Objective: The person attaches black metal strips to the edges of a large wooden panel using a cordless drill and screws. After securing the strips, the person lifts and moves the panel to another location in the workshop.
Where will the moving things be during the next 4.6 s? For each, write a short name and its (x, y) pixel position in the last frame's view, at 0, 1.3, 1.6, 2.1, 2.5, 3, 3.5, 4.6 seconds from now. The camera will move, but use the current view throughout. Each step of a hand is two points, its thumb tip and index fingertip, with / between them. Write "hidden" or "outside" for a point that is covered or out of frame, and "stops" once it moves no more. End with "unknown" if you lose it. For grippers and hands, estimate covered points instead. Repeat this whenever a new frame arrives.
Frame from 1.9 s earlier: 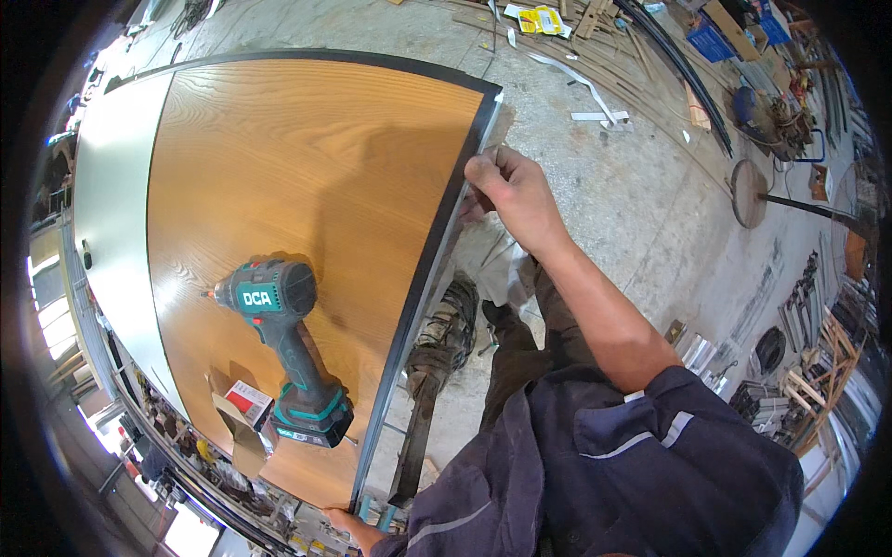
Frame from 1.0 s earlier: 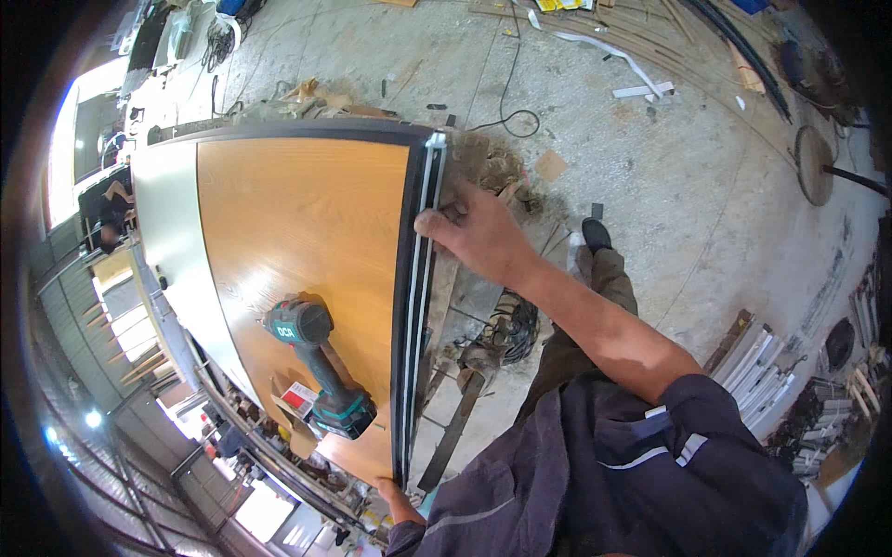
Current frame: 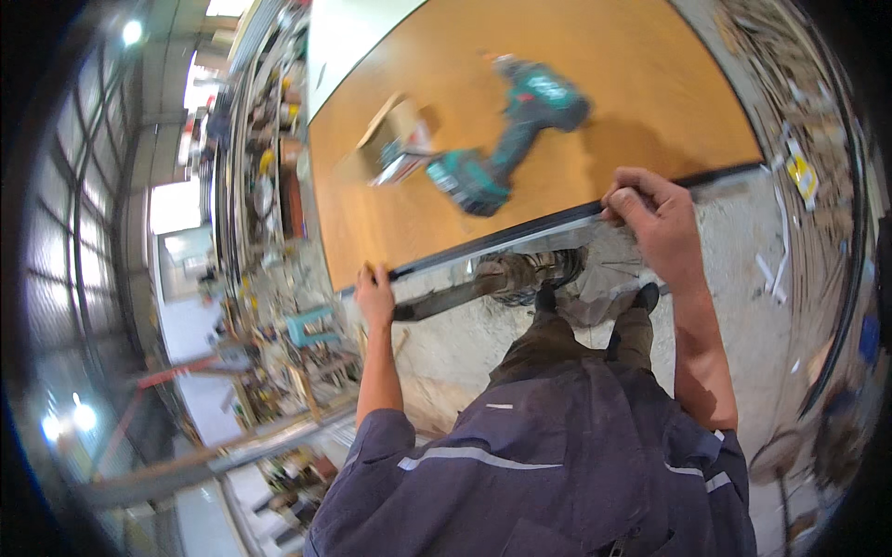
teal cordless drill: (516, 132) (609, 92) (620, 85) (626, 93) (608, 107) (536, 162) (592, 432) (582, 422)
black metal edge strip: (537, 234) (354, 295) (353, 296) (352, 293) (352, 292) (392, 276) (470, 263) (478, 255)
left hand: (381, 268)/(368, 264) (337, 296)/(359, 274) (341, 302)/(358, 280) (319, 281)/(332, 255) (349, 292)/(348, 274) (345, 287)/(333, 279) (465, 265)/(443, 222) (417, 133)/(419, 118)
right hand: (618, 191)/(608, 187) (628, 69)/(626, 78) (643, 62)/(645, 71) (651, 67)/(649, 75) (637, 84)/(630, 87) (591, 145)/(576, 139) (604, 426)/(616, 401) (572, 424)/(584, 408)

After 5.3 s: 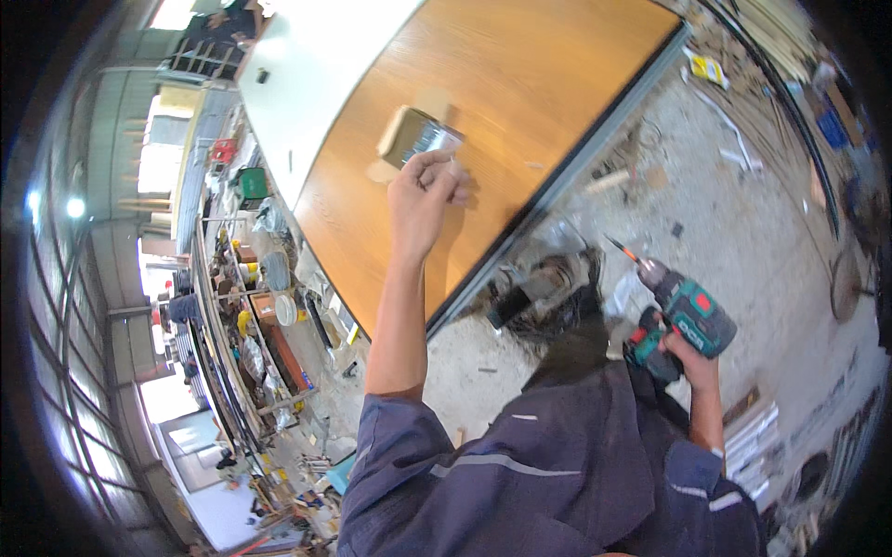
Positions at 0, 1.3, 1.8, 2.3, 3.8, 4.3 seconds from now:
teal cordless drill: (683, 317) (679, 319) (633, 281) (637, 285) (626, 312) (624, 307)
silver screw: (453, 163) (599, 254) (548, 193) stops
left hand: (455, 168)/(455, 162) (597, 240)/(597, 245) (558, 194)/(571, 192) (563, 187)/(576, 187) (505, 239)/(499, 188) (507, 230)/(502, 180)
right hand: (669, 338)/(666, 321) (668, 340)/(673, 303) (619, 304)/(626, 273) (619, 301)/(625, 282) (598, 313)/(599, 290) (598, 322)/(602, 296)

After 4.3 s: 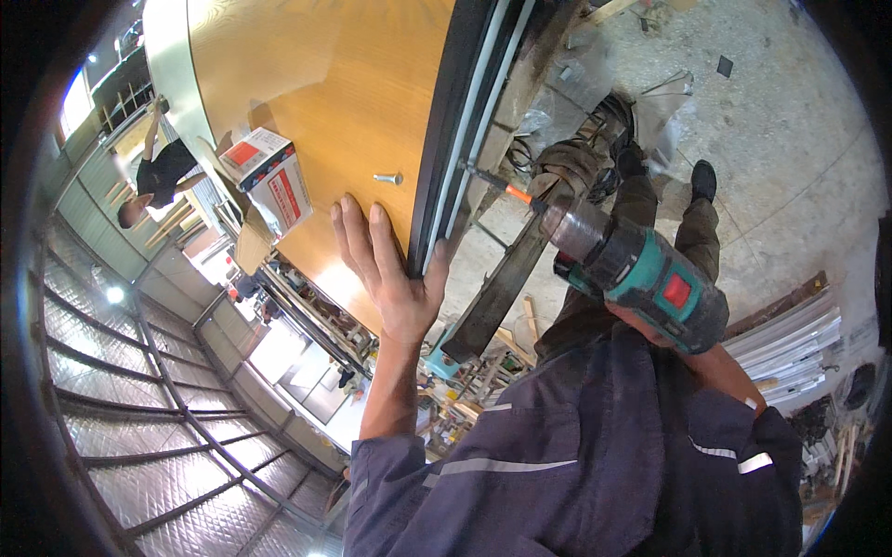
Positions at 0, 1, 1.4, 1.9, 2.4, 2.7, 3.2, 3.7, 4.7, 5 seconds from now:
teal cordless drill: (647, 278) (676, 283) (682, 304) (666, 319) (669, 308) (638, 292) (622, 291) (616, 314) (603, 320) (599, 315)
black metal edge strip: (463, 132) (447, 157) stops
silver screw: (387, 178) (514, 273) (533, 277) (521, 272) (525, 285) (473, 210) (460, 195) (446, 201) (448, 206) (441, 203)
left hand: (432, 243)/(373, 205) (486, 273)/(488, 247) (519, 271)/(529, 256) (500, 261)/(508, 259) (510, 267)/(515, 269) (458, 212)/(494, 204) (450, 210)/(487, 196) (427, 255)/(376, 214) (428, 249)/(383, 214) (428, 252)/(385, 215)
right hand: (608, 304)/(613, 263) (644, 316)/(650, 281) (654, 337)/(668, 305) (643, 338)/(648, 298) (651, 333)/(647, 282) (610, 321)/(621, 274) (594, 311)/(607, 269) (590, 321)/(591, 278) (590, 316)/(586, 274) (589, 308)/(581, 267)

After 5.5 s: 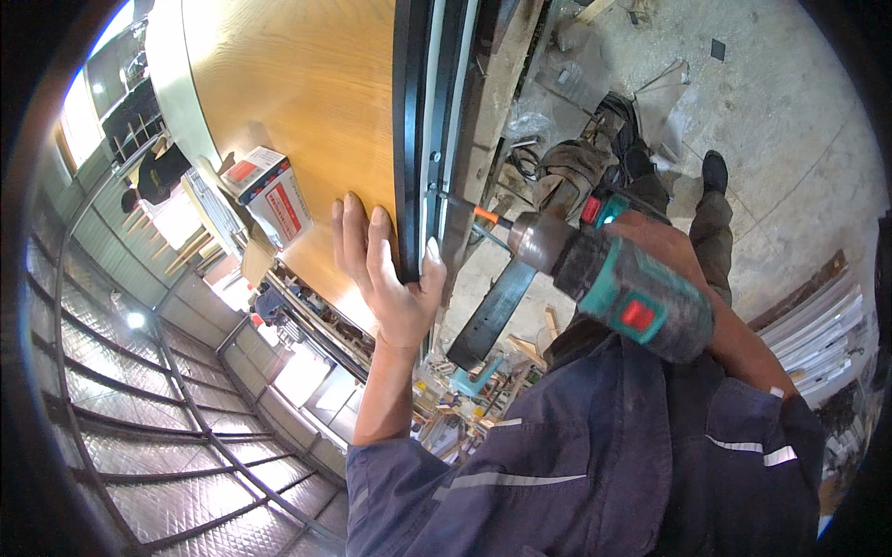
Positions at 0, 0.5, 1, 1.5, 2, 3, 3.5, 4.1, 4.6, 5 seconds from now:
teal cordless drill: (619, 281) (651, 228) (649, 232) (641, 260) (641, 268) (641, 196) (655, 219) (650, 308) (691, 211) (736, 252)
silver screw: (435, 156) (435, 156) (435, 156) (438, 153) (433, 155) (433, 140) (449, 124) (456, 168) (443, 109) (443, 109)
left hand: (424, 246)/(374, 206) (423, 239)/(372, 201) (423, 240)/(373, 200) (421, 240)/(371, 201) (422, 243)/(368, 206) (429, 217)/(364, 190) (443, 164)/(356, 142) (437, 192)/(352, 146) (438, 155)/(350, 136) (436, 158)/(357, 134)
right hand: (609, 275)/(595, 227) (618, 272)/(620, 242) (618, 272)/(616, 245) (621, 269)/(622, 215) (614, 267)/(613, 216) (622, 255)/(624, 217) (616, 270)/(615, 241) (609, 303)/(607, 261) (660, 274)/(662, 234) (721, 282)/(729, 253)

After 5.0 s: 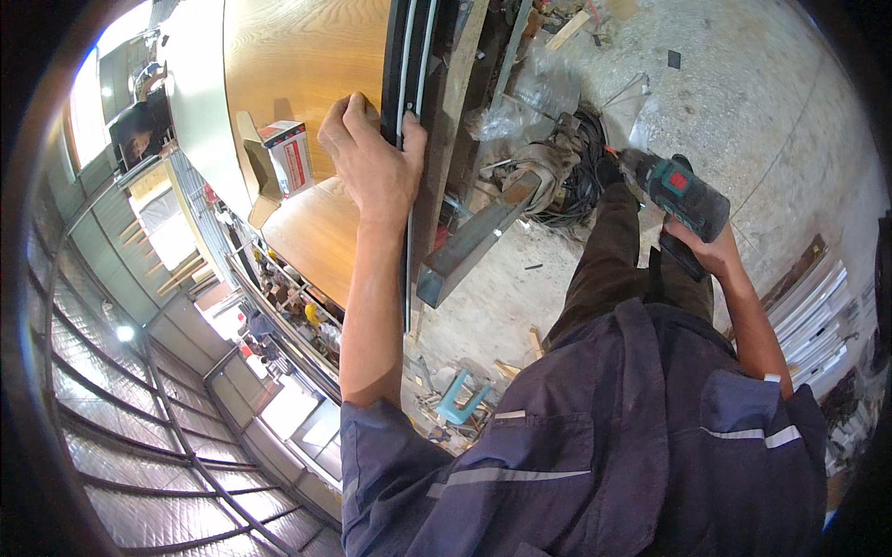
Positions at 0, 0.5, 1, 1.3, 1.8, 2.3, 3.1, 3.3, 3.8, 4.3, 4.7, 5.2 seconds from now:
teal cordless drill: (677, 198) (726, 250) (670, 200) (598, 163) (574, 155) (575, 155) (577, 154) (567, 159) (581, 157) (591, 164) (626, 186) (581, 214)
silver screw: (419, 94) (419, 94) (419, 94) (419, 94) (419, 94) (419, 94) (423, 97) (423, 100) (429, 99) (435, 93) (449, 106) (426, 141)
left hand: (410, 118)/(359, 96) (411, 115)/(365, 100) (412, 120)/(367, 103) (409, 123)/(367, 104) (408, 125)/(366, 104) (410, 125)/(367, 105) (408, 126)/(367, 105) (410, 127)/(368, 105) (409, 135)/(379, 119) (415, 105)/(433, 88) (446, 114)/(462, 98) (421, 149)/(442, 135)
right hand: (669, 227)/(672, 201) (718, 271)/(724, 248) (656, 217)/(655, 199) (581, 183)/(570, 170) (555, 167)/(540, 142) (557, 167)/(544, 155) (557, 166)/(542, 147) (546, 167)/(538, 167) (565, 163)/(554, 154) (571, 171)/(561, 154) (600, 213)/(592, 197) (566, 253)/(565, 211)

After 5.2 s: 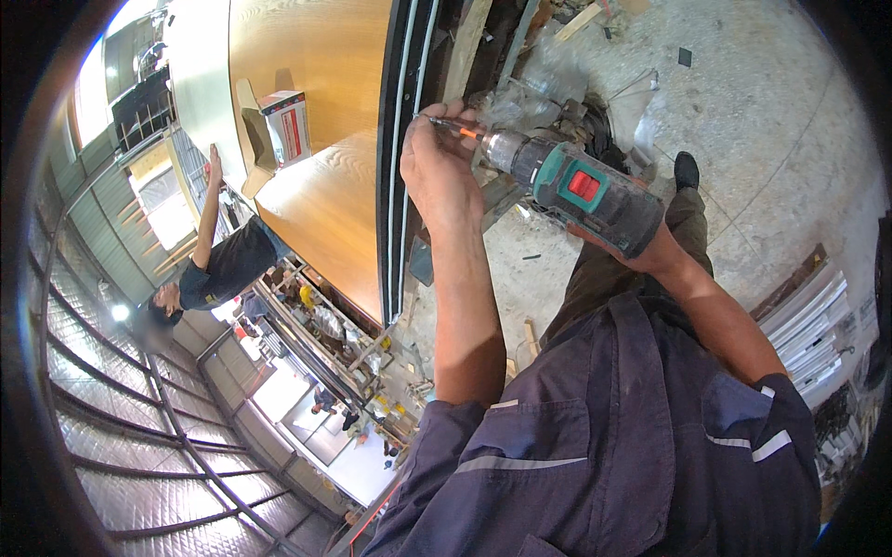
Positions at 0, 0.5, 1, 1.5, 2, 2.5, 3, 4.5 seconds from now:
teal cordless drill: (585, 192) (575, 194) (577, 199) (571, 246) (556, 260) (550, 237) (596, 174) (696, 241)
cardboard box of screws: (276, 131) (276, 131) (276, 131) (276, 131) (276, 131) (276, 131) (276, 131) (443, 356)
silver screw: (428, 117) (421, 119) (420, 117) (418, 135) (413, 147) (413, 134) hidden hidden
left hand: (422, 120)/(444, 107) (415, 121)/(437, 107) (416, 118)/(439, 105) (406, 181)/(355, 140) (401, 184)/(358, 143) (405, 184)/(364, 142) (393, 166)/(337, 141) (469, 377)/(462, 375)
right hand: (568, 232)/(568, 188) (552, 234)/(554, 200) (549, 238)/(548, 209) (544, 252)/(542, 204) (541, 254)/(536, 220) (536, 236)/(529, 195) (579, 201)/(573, 176) (700, 264)/(701, 242)

